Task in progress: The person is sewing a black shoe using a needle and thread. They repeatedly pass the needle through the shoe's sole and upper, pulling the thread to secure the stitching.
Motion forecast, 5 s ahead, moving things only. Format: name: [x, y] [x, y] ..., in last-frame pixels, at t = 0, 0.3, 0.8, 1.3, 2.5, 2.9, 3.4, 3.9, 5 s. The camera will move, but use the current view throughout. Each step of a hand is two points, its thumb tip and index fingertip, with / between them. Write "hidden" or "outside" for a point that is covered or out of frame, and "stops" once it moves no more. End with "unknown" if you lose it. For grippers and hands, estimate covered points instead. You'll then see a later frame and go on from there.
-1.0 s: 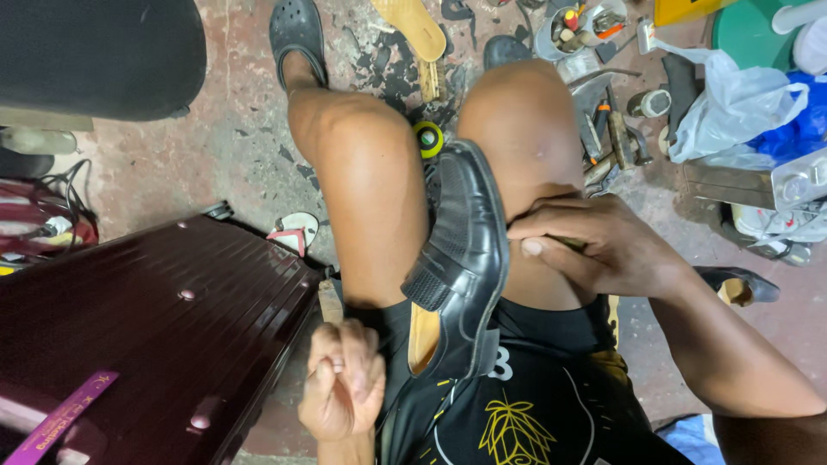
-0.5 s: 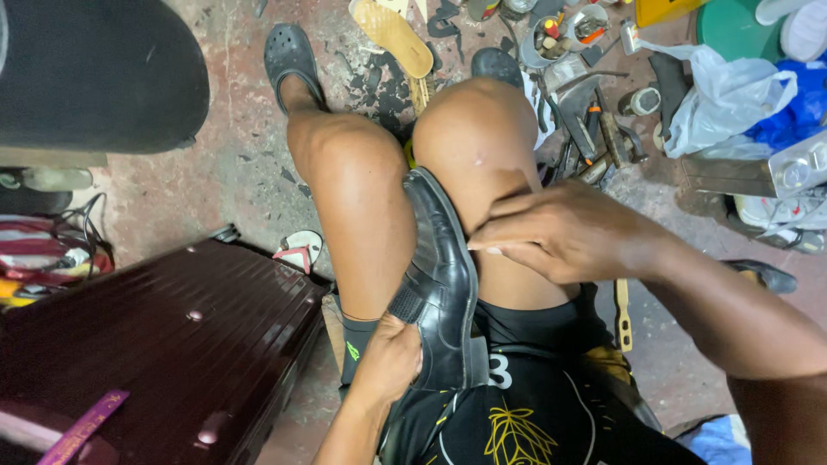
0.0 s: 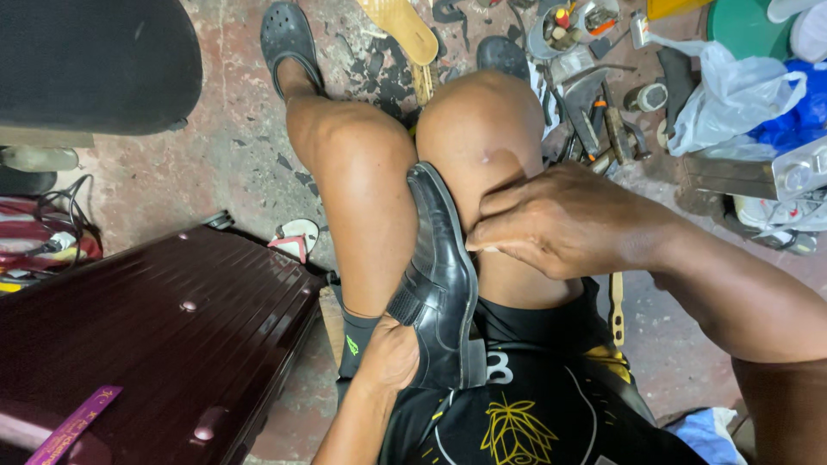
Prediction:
black leather loafer: [439, 278] [443, 280] [443, 278] [463, 258] [463, 258] [463, 258] [463, 258] [434, 275] [440, 276]
stitching awl needle: hidden hidden hidden [553, 231] [566, 178] [563, 201] [558, 239] [507, 254] [534, 271]
dark sewing thread: hidden hidden hidden [501, 252] [504, 228] [496, 291] [497, 253] [548, 220] [501, 242]
left hand: [427, 310]/[435, 283] [426, 312]/[432, 294] [424, 320]/[429, 295] [402, 306]/[377, 291] [501, 299]/[467, 206] [506, 293]/[467, 196] [405, 310]/[399, 258] [369, 341]/[352, 379] [412, 308]/[433, 306]
right hand: [498, 255]/[476, 242] [499, 249]/[486, 235] [487, 260]/[537, 238] [541, 257]/[598, 238] [583, 182]/[586, 169] [760, 148]/[788, 111] [543, 229]/[515, 191] [456, 291]/[462, 221] [503, 310]/[502, 202]

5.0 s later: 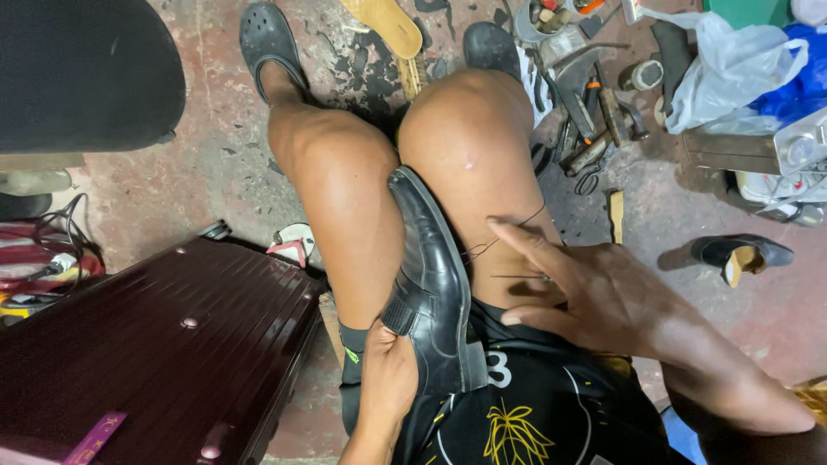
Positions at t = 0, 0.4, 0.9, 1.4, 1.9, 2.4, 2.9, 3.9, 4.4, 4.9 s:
black leather loafer: [433, 284] [433, 288] [433, 285] [432, 281] [420, 282] [411, 314] [408, 305] [409, 257] [395, 272] [392, 285]
stitching awl needle: [527, 276] [506, 268] [540, 243] [487, 220] [513, 237] [499, 319] [507, 318] [479, 245] [516, 238] [515, 237]
dark sewing thread: [498, 239] [525, 218] [527, 207] [528, 197] [528, 197] [528, 197] [528, 197] hidden hidden hidden
left hand: [409, 313]/[431, 311] [417, 324]/[418, 309] [410, 337]/[426, 337] [409, 341]/[428, 332] [436, 337]/[434, 291] [384, 372]/[408, 305] [393, 371]/[408, 306] [443, 336]/[440, 309] [283, 357]/[271, 347] [357, 367]/[356, 365]
right hand: [498, 317]/[491, 207] [479, 288]/[479, 254] [535, 212]/[530, 231] [450, 216]/[472, 231] [520, 198]/[498, 198] [456, 309]/[425, 291] [474, 301]/[435, 287] [453, 245]/[457, 244] [481, 247]/[474, 239] [487, 248]/[471, 234]

